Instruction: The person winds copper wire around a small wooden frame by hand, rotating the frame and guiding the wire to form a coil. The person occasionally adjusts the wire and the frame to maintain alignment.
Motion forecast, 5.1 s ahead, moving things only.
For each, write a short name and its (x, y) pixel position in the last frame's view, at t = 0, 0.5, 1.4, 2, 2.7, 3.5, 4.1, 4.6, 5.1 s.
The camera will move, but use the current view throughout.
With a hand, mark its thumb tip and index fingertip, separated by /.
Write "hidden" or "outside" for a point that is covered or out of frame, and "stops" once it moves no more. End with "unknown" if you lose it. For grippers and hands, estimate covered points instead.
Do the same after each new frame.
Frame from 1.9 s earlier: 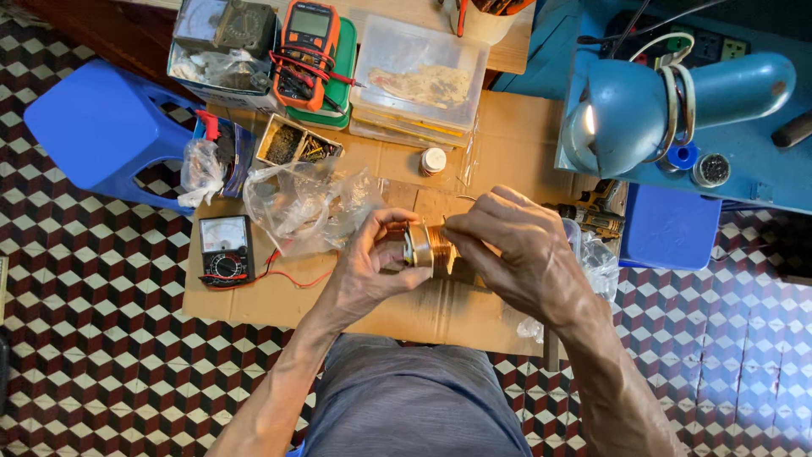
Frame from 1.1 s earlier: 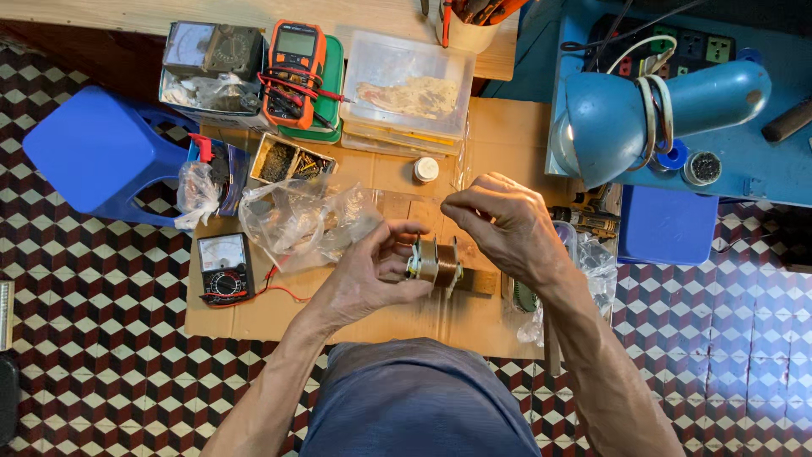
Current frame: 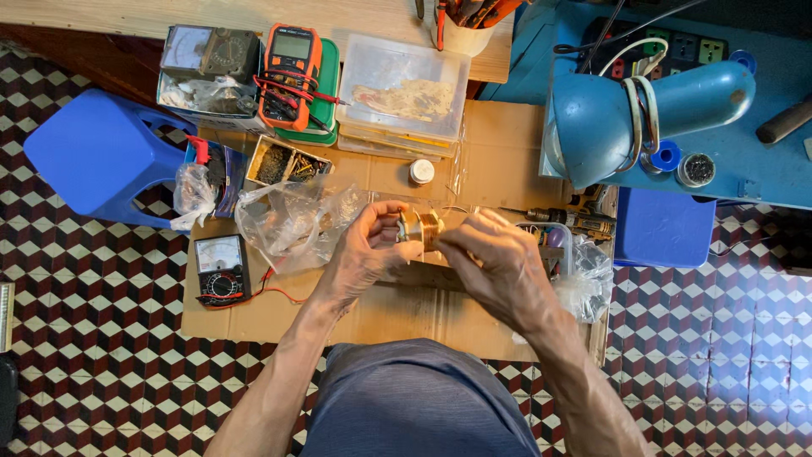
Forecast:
small coil frame with copper windings: (420, 231) (428, 259) (419, 243) (428, 262) (411, 254) (401, 300) (395, 347) (410, 367) (427, 389)
thin copper wire: (443, 230) (432, 208) (435, 216) (428, 227) (415, 285) (396, 339) (387, 382) hidden hidden
left hand: (418, 250)/(407, 208) (413, 267)/(414, 223) (414, 257)/(404, 217) (408, 273)/(411, 230) (393, 259)/(406, 227) (385, 310)/(404, 266) (377, 358)/(411, 309) unknown
right hand: (443, 249)/(443, 242) (440, 209)/(438, 205) (442, 220)/(442, 216) (435, 228)/(430, 222) (416, 295)/(417, 289) (392, 352)/(394, 345) (381, 394)/(383, 386) outside outside

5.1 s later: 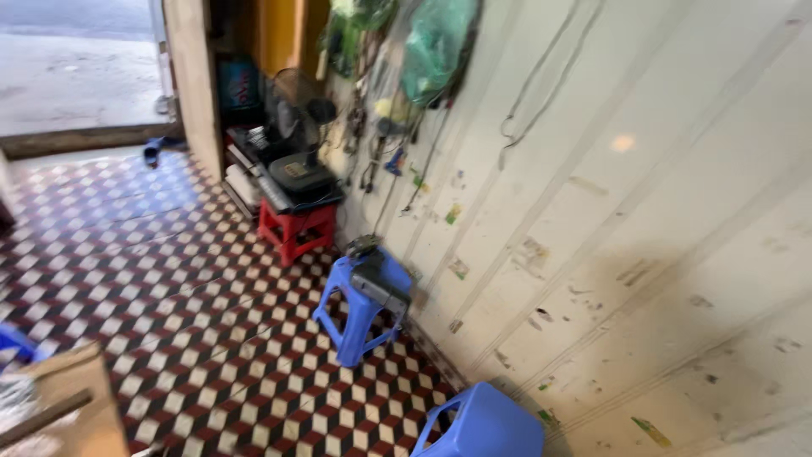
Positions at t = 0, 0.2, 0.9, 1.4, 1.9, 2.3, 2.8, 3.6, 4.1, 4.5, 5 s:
left hand: (123, 423)/(121, 415) outside outside outside outside outside outside outside outside outside outside
right hand: (204, 443)/(194, 439) outside outside outside outside outside outside outside outside outside outside

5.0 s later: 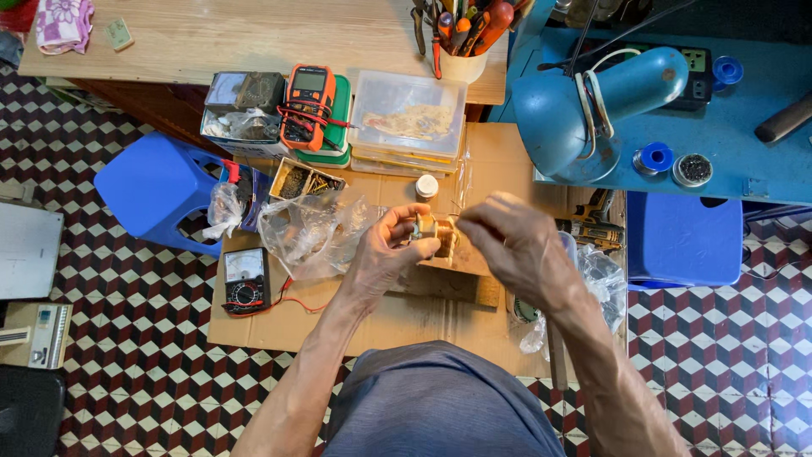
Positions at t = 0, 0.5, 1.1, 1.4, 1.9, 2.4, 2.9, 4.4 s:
small coil frame with copper windings: (435, 237) (440, 248) (437, 239) (438, 249) (440, 243) (438, 236) (446, 232) (455, 254)
thin copper wire: (458, 222) (451, 208) (458, 248) (456, 206) (462, 247) (461, 235) (462, 239) (475, 217)
left hand: (433, 244)/(428, 208) (433, 255)/(433, 219) (428, 241)/(427, 211) (435, 253)/(429, 220) (431, 244)/(430, 214) (432, 238)/(424, 210) (435, 225)/(444, 218) (469, 276)/(464, 239)
right hand: (466, 230)/(464, 226) (458, 205)/(453, 200) (451, 251)/(450, 254) (464, 206)/(463, 202) (453, 252)/(451, 255) (464, 243)/(466, 244) (469, 245)/(467, 236) (485, 217)/(481, 215)

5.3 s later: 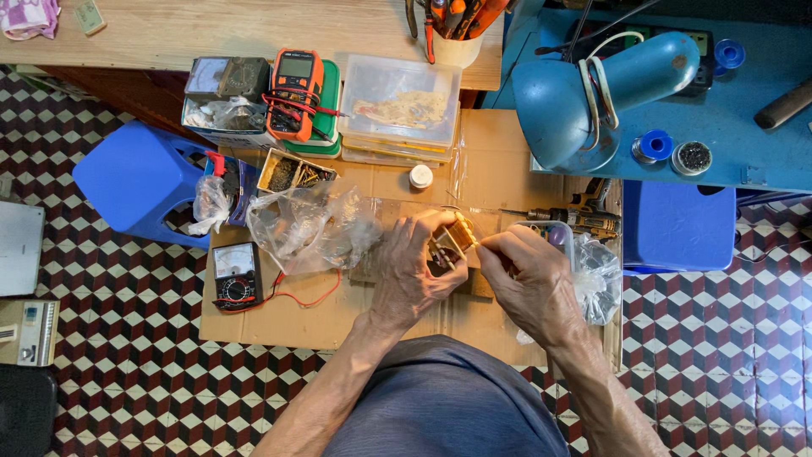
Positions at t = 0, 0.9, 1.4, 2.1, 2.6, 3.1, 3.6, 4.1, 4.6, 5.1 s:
small coil frame with copper windings: (450, 241) (445, 236) (452, 238) (435, 234) (432, 232) (427, 236) stops
thin copper wire: (477, 245) (481, 251) (478, 243) (455, 225) (450, 219) (450, 222) (452, 224) (452, 221) (446, 220) (442, 225)
left hand: (461, 256)/(448, 217) (463, 242)/(442, 211) (460, 236)/(442, 216) (421, 225)/(432, 223) (413, 222)/(429, 221) (401, 224)/(426, 222) (423, 233)/(435, 228) (418, 233)/(426, 228) (410, 229)/(427, 225) (424, 235)/(430, 231)
right hand: (483, 252)/(485, 252) (487, 255)/(490, 254) (481, 248)/(483, 249) (456, 229)/(457, 229) (453, 224)/(458, 215) (454, 230)/(450, 222) (455, 230)/(453, 222) (456, 228)/(456, 223) (452, 225)/(444, 220) (445, 230)/(443, 228)

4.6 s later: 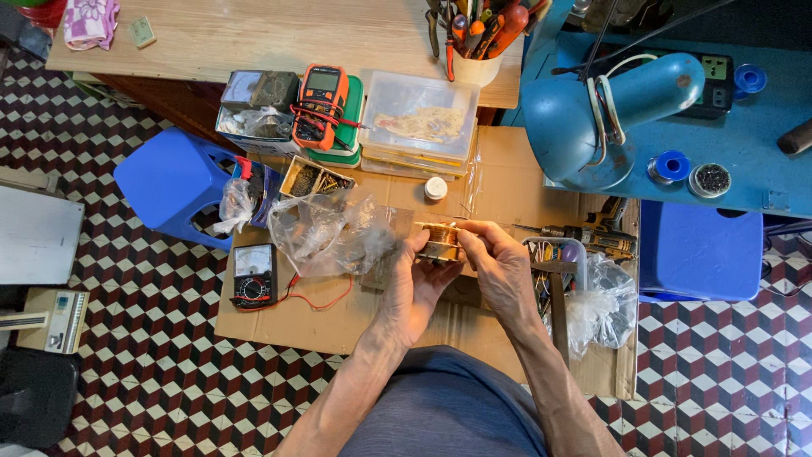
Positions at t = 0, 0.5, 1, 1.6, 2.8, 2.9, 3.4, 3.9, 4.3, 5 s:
small coil frame with copper windings: (439, 242) (438, 245) (438, 242) (438, 240) (430, 269) (431, 283) (443, 281) (439, 263) (444, 252) (446, 252)
thin copper wire: (458, 230) (454, 234) (464, 236) (464, 234) (449, 240) (455, 244) (468, 255) (472, 262) stops
left hand: (422, 236)/(438, 234) (436, 244)/(442, 240) (426, 239)/(436, 237) (414, 233)/(434, 233) (406, 257)/(435, 254) (416, 280)/(438, 258) (452, 312)/(442, 257) (456, 284)/(432, 243) (461, 273)/(436, 234) (463, 270)/(436, 233)
right hand: (463, 235)/(456, 230) (456, 239)/(455, 238) (468, 238)/(467, 241) (466, 238)/(466, 242) (453, 244)/(453, 243) (460, 245)/(462, 247) (475, 258)/(479, 260) (475, 270)/(480, 270) (478, 270)/(483, 268) (479, 264)/(483, 262)

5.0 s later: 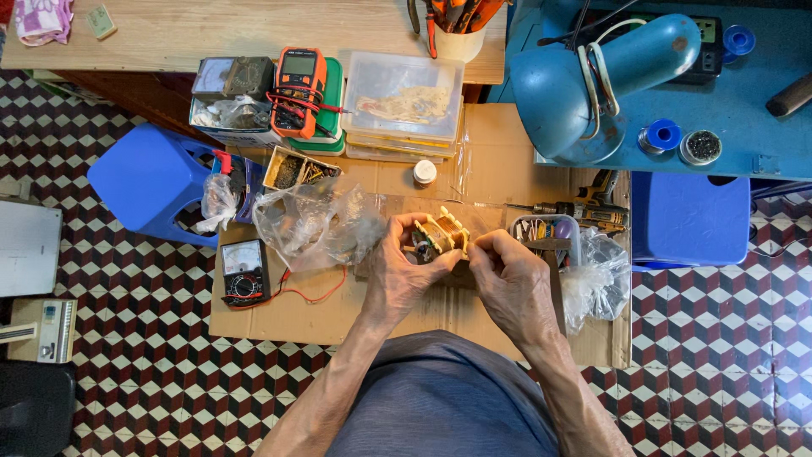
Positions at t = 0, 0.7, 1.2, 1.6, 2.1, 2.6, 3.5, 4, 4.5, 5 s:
small coil frame with copper windings: (439, 237) (433, 228) (432, 231) (427, 231) (423, 230) (436, 256) (448, 269) (443, 257) (448, 251) (443, 244)
thin copper wire: (471, 245) (466, 246) (460, 236) (457, 233) (454, 231) (455, 219) (473, 239) (478, 249) stops
left hand: (457, 255)/(428, 219) (433, 229)/(419, 216) (417, 223)/(425, 223) (405, 220)/(416, 223) (399, 218)/(417, 221) (423, 250)/(441, 248) (452, 298)/(438, 250) (452, 286)/(429, 239) (465, 277)/(436, 232) (462, 265)/(427, 228)
right hand: (472, 248)/(477, 246) (469, 254)/(472, 258) (461, 244)/(463, 249) (459, 235)/(459, 241) (455, 235)/(456, 238) (460, 219)/(459, 219) (480, 239)/(486, 238) (483, 255)/(490, 254) (482, 254)/(485, 255) (480, 260)/(488, 261)

